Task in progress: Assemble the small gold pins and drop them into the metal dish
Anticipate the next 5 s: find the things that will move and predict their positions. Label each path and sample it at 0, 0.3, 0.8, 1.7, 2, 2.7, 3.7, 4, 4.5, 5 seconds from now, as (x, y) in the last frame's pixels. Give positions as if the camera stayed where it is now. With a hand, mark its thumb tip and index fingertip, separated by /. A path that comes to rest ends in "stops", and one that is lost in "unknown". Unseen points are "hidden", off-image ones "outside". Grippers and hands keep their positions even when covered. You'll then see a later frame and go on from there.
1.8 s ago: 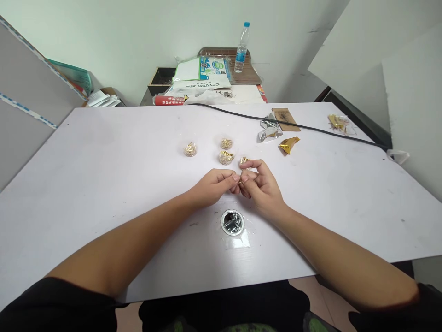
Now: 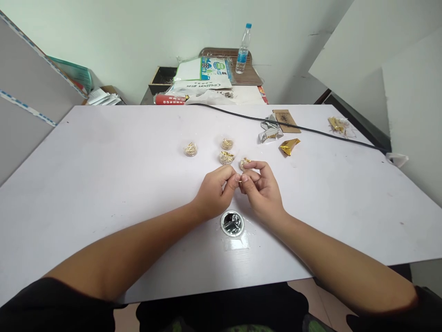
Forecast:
left hand: (238, 175)/(236, 187) (238, 174)/(234, 187) (238, 175)/(231, 188) (234, 163)/(229, 175) (250, 141)/(242, 150) (249, 141)/(245, 139) (221, 145)/(224, 150) (227, 147)/(230, 150) (200, 113)/(209, 118) (212, 115)/(211, 122)
right hand: (241, 175)/(244, 169) (242, 175)/(244, 171) (240, 175)/(243, 172) (269, 156)/(269, 153) (291, 144)/(292, 139) (279, 150)/(277, 149) (257, 142)/(249, 139) (266, 140)/(252, 138) (232, 151)/(226, 150) (230, 157)/(225, 158)

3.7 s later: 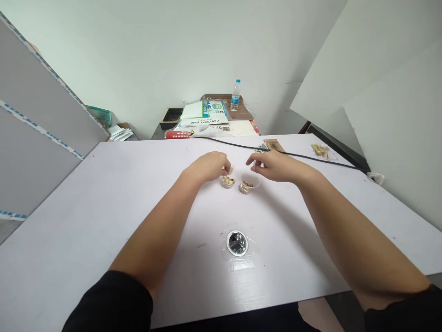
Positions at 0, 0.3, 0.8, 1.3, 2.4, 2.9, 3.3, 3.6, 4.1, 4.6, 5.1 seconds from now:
small gold pin: hidden hidden hidden hidden hidden (266, 162) (263, 167) (263, 168) (263, 168) (266, 170) (260, 178)
left hand: (224, 171)/(227, 175) (229, 172)/(232, 175) (207, 148)/(214, 151) (216, 149)/(216, 154) (226, 157)/(223, 162) (247, 176)/(250, 181) (247, 183)/(249, 189) (251, 183)/(249, 188) (250, 180)/(249, 189) (260, 180)/(261, 182) (265, 176)/(252, 180)
right hand: (254, 167)/(247, 165) (260, 166)/(249, 165) (233, 175)/(228, 175) (232, 181)/(227, 182) (230, 171)/(227, 172) (269, 164)/(264, 160) (265, 169)/(260, 167) (266, 169)/(260, 168) (265, 169)/(259, 168) (269, 168)/(269, 168) (263, 181)/(258, 179)

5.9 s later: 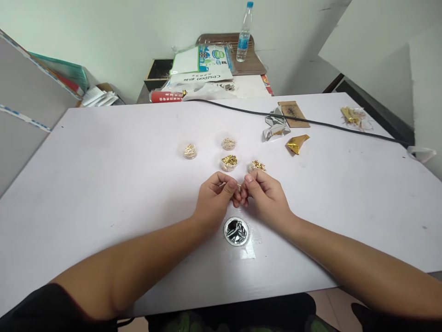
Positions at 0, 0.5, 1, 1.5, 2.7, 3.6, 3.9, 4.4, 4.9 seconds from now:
left hand: (240, 177)/(234, 187) (239, 176)/(232, 187) (238, 176)/(233, 187) (239, 180)/(233, 189) (244, 181)/(239, 198) (248, 182)/(239, 197) (244, 183)/(237, 196) stops

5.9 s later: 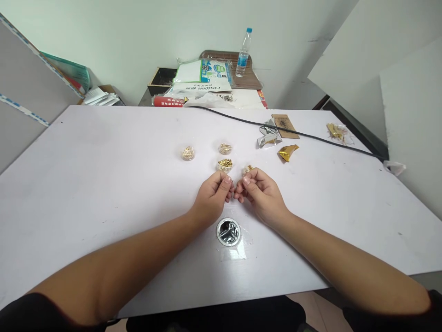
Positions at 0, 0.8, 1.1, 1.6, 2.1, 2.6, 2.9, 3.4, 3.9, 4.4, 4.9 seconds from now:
left hand: (233, 176)/(230, 191) (231, 175)/(229, 190) (234, 177)/(230, 191) (238, 180)/(232, 193) (240, 179)/(232, 194) (238, 179)/(232, 196) (239, 180)/(233, 197) (242, 180)/(235, 197) (243, 181)/(232, 196) (246, 183)/(232, 197) (246, 185)/(231, 197)
right hand: (242, 179)/(245, 185) (237, 189)/(245, 190) (239, 184)/(238, 183) (240, 186)/(238, 184) (240, 183)/(244, 188) (241, 175)/(243, 189) (240, 175)/(244, 192) (240, 176)/(244, 194) (238, 176)/(244, 193) (235, 178)/(243, 195) (236, 177)/(240, 195)

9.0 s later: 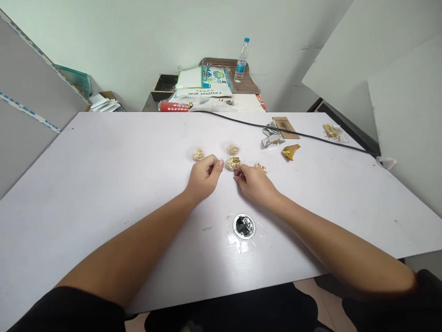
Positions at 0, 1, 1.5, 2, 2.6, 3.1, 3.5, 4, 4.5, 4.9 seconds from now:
left hand: (223, 161)/(217, 174) (234, 175)/(230, 177) (232, 175)/(231, 179) (229, 175)/(227, 183) (226, 177)/(229, 187) (227, 177)/(230, 187) (228, 177)/(230, 188) (227, 177)/(229, 187) (225, 180)/(230, 187) (224, 181)/(229, 188)
right hand: (237, 177)/(235, 179) (237, 178)/(238, 175) (238, 182)/(238, 175) (240, 182)/(238, 177) (242, 187)/(244, 182) stops

